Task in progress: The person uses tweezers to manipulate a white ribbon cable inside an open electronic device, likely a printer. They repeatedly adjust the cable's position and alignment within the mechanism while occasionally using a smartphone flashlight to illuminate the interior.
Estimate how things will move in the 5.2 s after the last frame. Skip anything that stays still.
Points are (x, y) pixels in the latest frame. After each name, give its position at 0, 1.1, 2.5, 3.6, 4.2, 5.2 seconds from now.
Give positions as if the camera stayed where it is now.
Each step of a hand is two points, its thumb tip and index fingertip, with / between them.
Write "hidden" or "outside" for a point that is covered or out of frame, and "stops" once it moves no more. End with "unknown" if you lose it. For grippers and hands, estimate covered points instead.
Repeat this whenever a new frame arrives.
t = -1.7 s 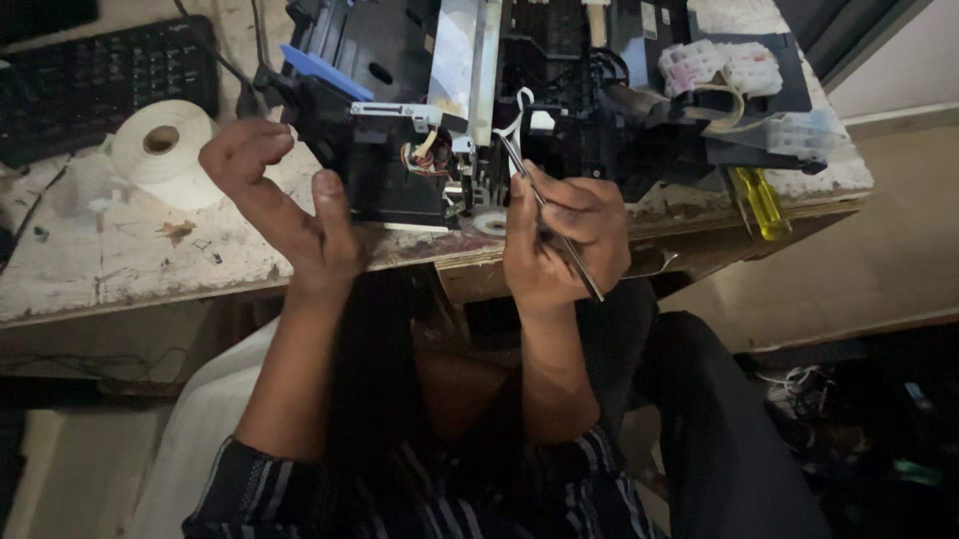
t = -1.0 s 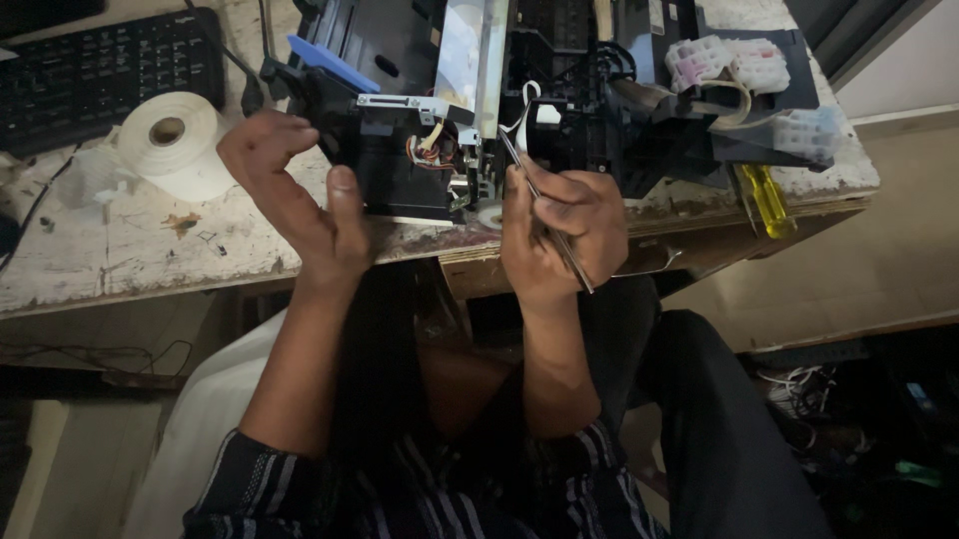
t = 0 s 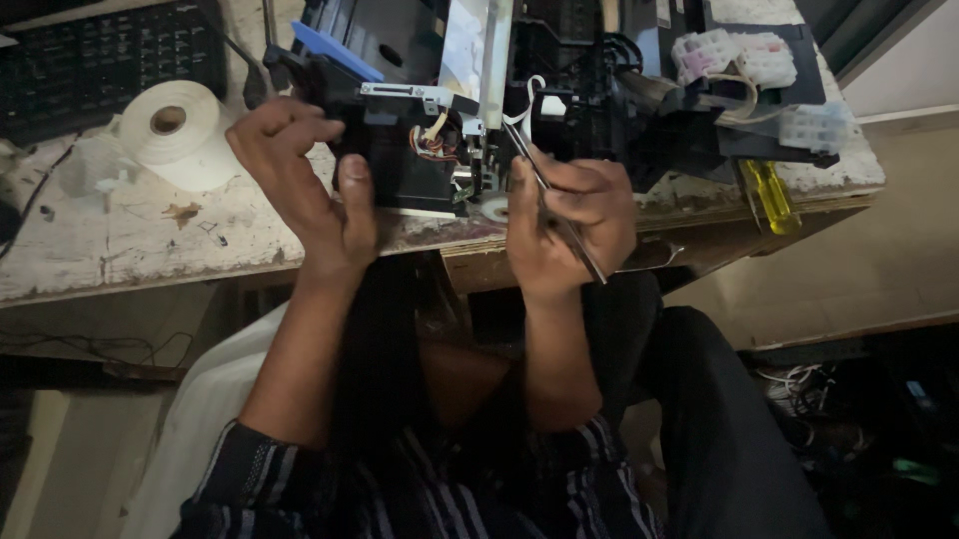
metal tweezers: (554, 202) (547, 184) (544, 191) (587, 200) (576, 201) (585, 200)
left hand: (357, 153)/(335, 128) (387, 171)/(363, 155) (541, 278)/(582, 254) (507, 228)/(519, 211) (486, 177)/(473, 116) (503, 149)/(493, 96)
right hand: (519, 162)/(551, 190) (520, 137)/(538, 175) (533, 187)/(551, 169) (555, 174)/(563, 189) (541, 168)/(543, 180) (557, 166)/(555, 180)

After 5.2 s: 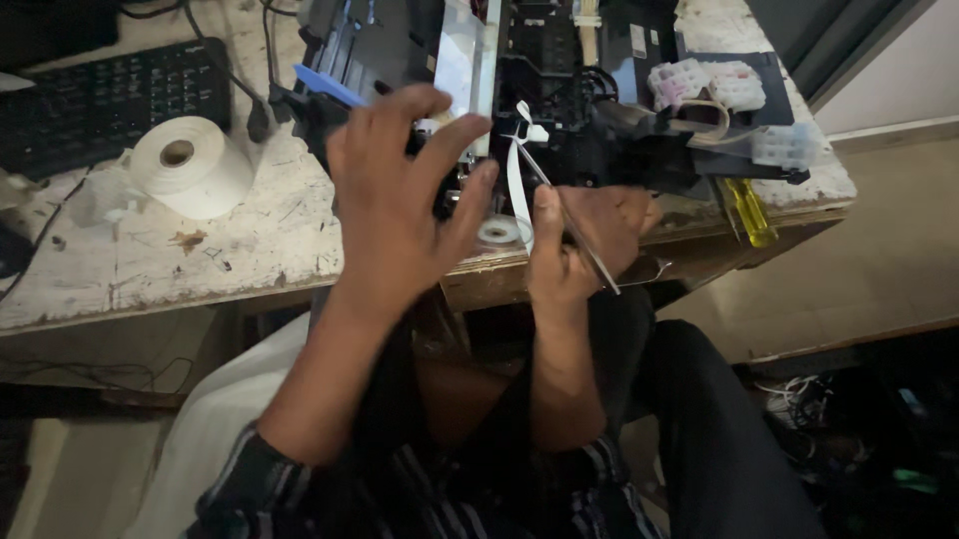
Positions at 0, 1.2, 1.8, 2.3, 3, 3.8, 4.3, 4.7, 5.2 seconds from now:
metal tweezers: (568, 219) (573, 212) (575, 208) (568, 213) (543, 220) (530, 203) (529, 199) (529, 210) (528, 216)
white ribbon cable: (514, 156) (511, 154) (513, 155) (512, 160) (509, 153) (515, 133) stops
left hand: (489, 172)/(478, 125) (494, 142)/(496, 123) (501, 138)/(503, 120) (501, 138)/(498, 122) (491, 110)/(496, 115) (457, 59)/(475, 59) (455, 70)/(477, 67) (475, 111)/(489, 99) (482, 168)/(496, 116)
right hand: (540, 187)/(540, 200) (546, 184)/(545, 194) (549, 180)/(545, 196) (542, 186)/(540, 203) (521, 185)/(521, 205) (505, 156)/(508, 176) (506, 155)/(509, 172) (512, 162)/(517, 180) (505, 175)/(511, 177)

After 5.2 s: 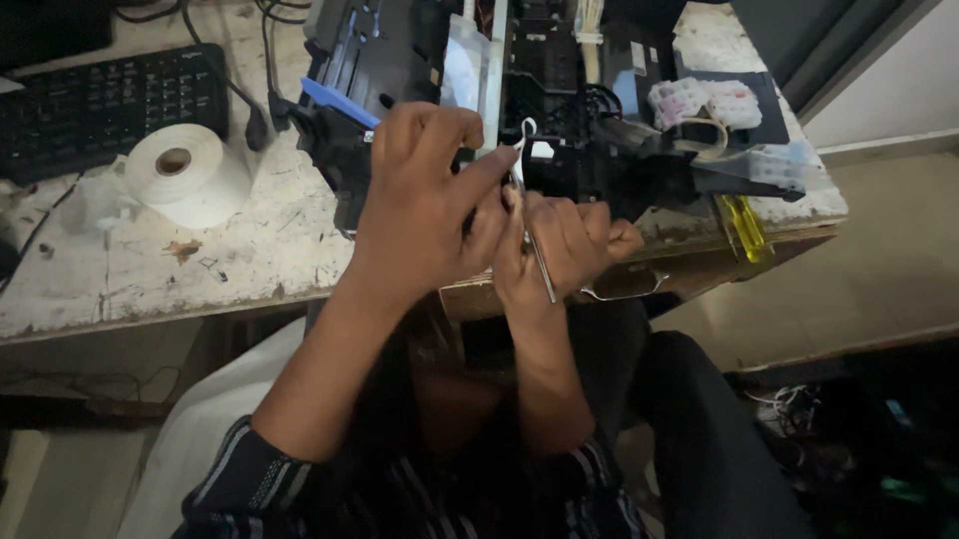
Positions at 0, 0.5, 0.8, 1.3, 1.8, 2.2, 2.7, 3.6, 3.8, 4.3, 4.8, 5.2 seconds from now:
left hand: (491, 194)/(506, 144) (498, 218)/(508, 153) (434, 186)/(413, 127) (392, 178)/(344, 119) (402, 202)/(348, 136) (402, 201)/(348, 138) (401, 203)/(351, 141) stops

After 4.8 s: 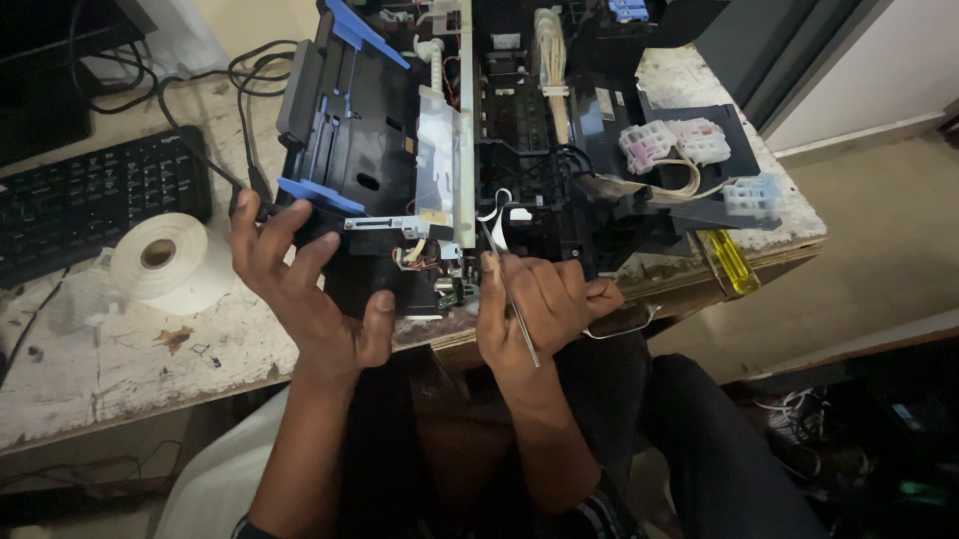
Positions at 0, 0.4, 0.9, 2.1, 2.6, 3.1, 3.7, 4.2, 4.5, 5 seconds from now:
left hand: (383, 285)/(330, 232) (385, 285)/(330, 233) (490, 300)/(465, 227) (555, 324)/(488, 228) (543, 320)/(491, 231) (453, 301)/(389, 209) (451, 299)/(407, 219) (455, 296)/(417, 221) stops

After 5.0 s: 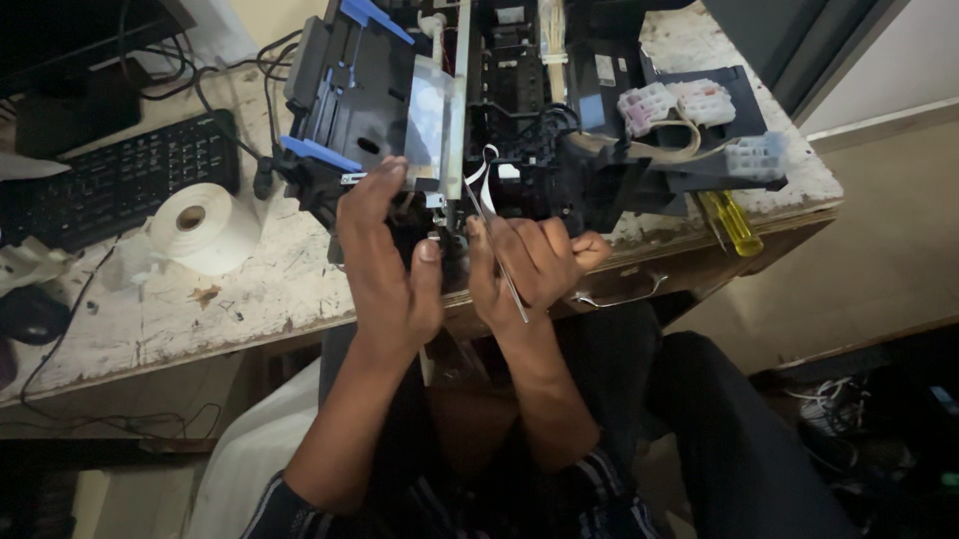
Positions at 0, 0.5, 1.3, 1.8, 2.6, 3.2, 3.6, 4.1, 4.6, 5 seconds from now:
metal tweezers: (498, 255) (515, 257) (516, 248) (512, 251) (511, 250) (510, 246) (503, 249) (506, 249) (527, 234) (523, 234)
white ribbon cable: (485, 184) (483, 182) (475, 191) (469, 191) stops
left hand: (427, 236)/(395, 168) (454, 208)/(449, 170) (465, 176)/(471, 164) (456, 169)/(464, 167) (461, 163)/(460, 155) (458, 166)/(460, 155) (446, 169)/(454, 164) stops
right hand: (477, 220)/(487, 219) (490, 221)/(492, 233) (490, 223)/(493, 229) (488, 225)/(491, 237) (487, 223)/(489, 242) (490, 222)/(489, 238) (483, 220)/(485, 236) (484, 226)/(486, 241) (499, 213)/(501, 228) (493, 212)/(495, 223)

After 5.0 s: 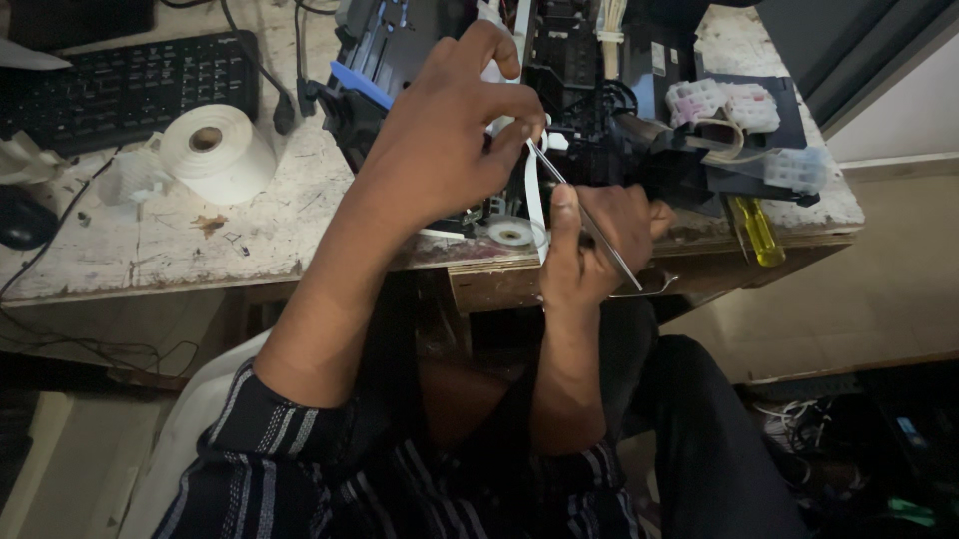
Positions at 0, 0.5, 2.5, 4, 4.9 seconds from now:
metal tweezers: (584, 216) (567, 219) (548, 216) stops
left hand: (521, 136)/(534, 128) (516, 126)/(526, 118) (479, 96)/(476, 98) outside outside
right hand: (559, 187)/(555, 200) (549, 186)/(546, 209) (531, 175)/(528, 206) (538, 189)/(533, 219) (530, 183)/(530, 221)

